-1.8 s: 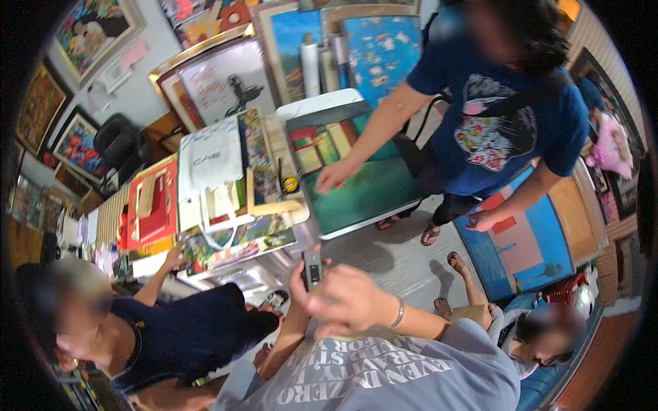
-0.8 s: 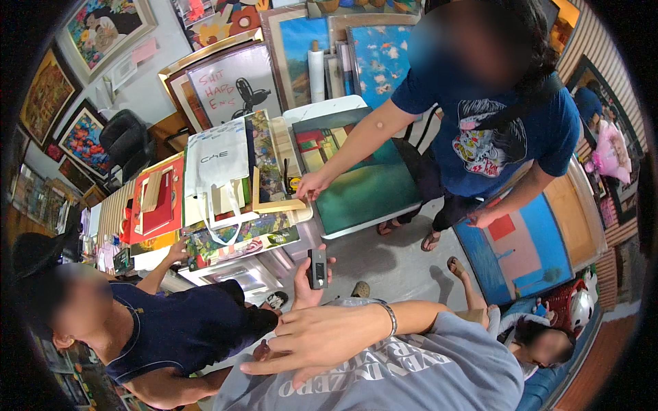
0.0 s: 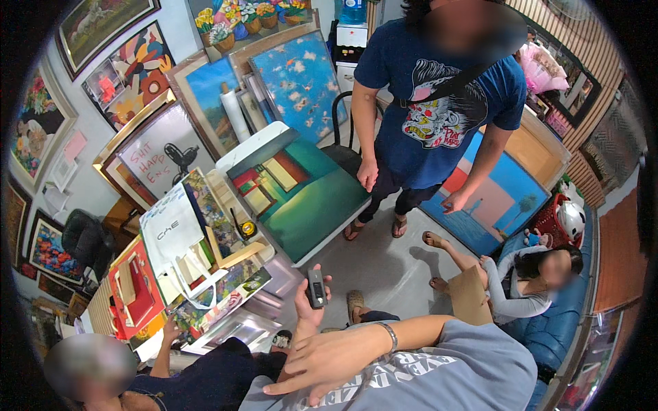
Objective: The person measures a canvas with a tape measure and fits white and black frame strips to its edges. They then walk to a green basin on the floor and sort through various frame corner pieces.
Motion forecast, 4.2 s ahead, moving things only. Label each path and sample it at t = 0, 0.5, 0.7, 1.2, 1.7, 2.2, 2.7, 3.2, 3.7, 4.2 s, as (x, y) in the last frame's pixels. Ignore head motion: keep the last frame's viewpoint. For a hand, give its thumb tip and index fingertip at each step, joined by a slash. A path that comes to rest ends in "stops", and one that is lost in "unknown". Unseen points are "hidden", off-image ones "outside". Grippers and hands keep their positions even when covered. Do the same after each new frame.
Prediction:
wide black frame sample: (317, 288) (314, 325) (328, 355) outside outside outside outside outside outside outside
left hand: (304, 280)/(318, 267) (308, 315)/(306, 298) (335, 353)/(320, 345) outside outside outside unknown
right hand: (324, 408)/(275, 390) (383, 404)/outside outside outside outside outside outside unknown

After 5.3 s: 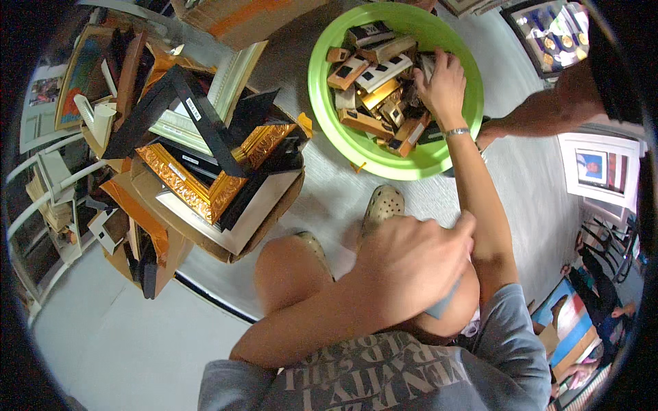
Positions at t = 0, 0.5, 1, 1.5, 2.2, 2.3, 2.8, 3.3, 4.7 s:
wide black frame sample: (442, 301) (445, 292) (445, 279) (457, 268) (467, 264) (465, 260) (460, 256) (462, 256) (458, 269)
white frame piece with black squares: (385, 72) (394, 69) (404, 71) stops
left hand: (464, 244)/(450, 234) (472, 244)/(462, 236) (464, 228)/(453, 225) (480, 210)/(469, 208) (491, 207)/(480, 205) (487, 204)/(475, 202) (489, 201)/(481, 202) (489, 206)/(481, 213) (487, 227)/(482, 234)
right hand: (417, 71)/(432, 50) (412, 73)/(401, 55) (373, 116)/(376, 97) (381, 100)/(377, 74) (366, 131)/(364, 122) (363, 127)/(359, 114) (388, 123)/(378, 109) (426, 101)/(419, 88) (422, 89)/(432, 84)

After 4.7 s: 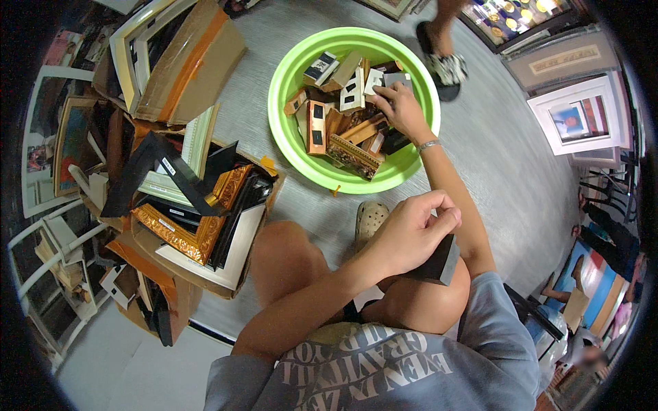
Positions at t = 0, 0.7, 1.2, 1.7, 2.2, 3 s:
wide black frame sample: (437, 262) (438, 268) (408, 207) (381, 189) (380, 183) (395, 149)
narrow black frame strip: (395, 142) (402, 137) (436, 137) (447, 162) (464, 155) (458, 173)
left hand: (455, 215)/(453, 222) (455, 222)/(450, 228) (414, 145)/(414, 151) (381, 121)/(395, 131) (367, 113)/(398, 126) (399, 129)/(396, 117)
right hand: (375, 102)/(384, 94) (414, 130)/(422, 119) (448, 153)/(458, 142) (461, 190)/(448, 148) (406, 176)/(406, 135) (423, 161)/(415, 134)

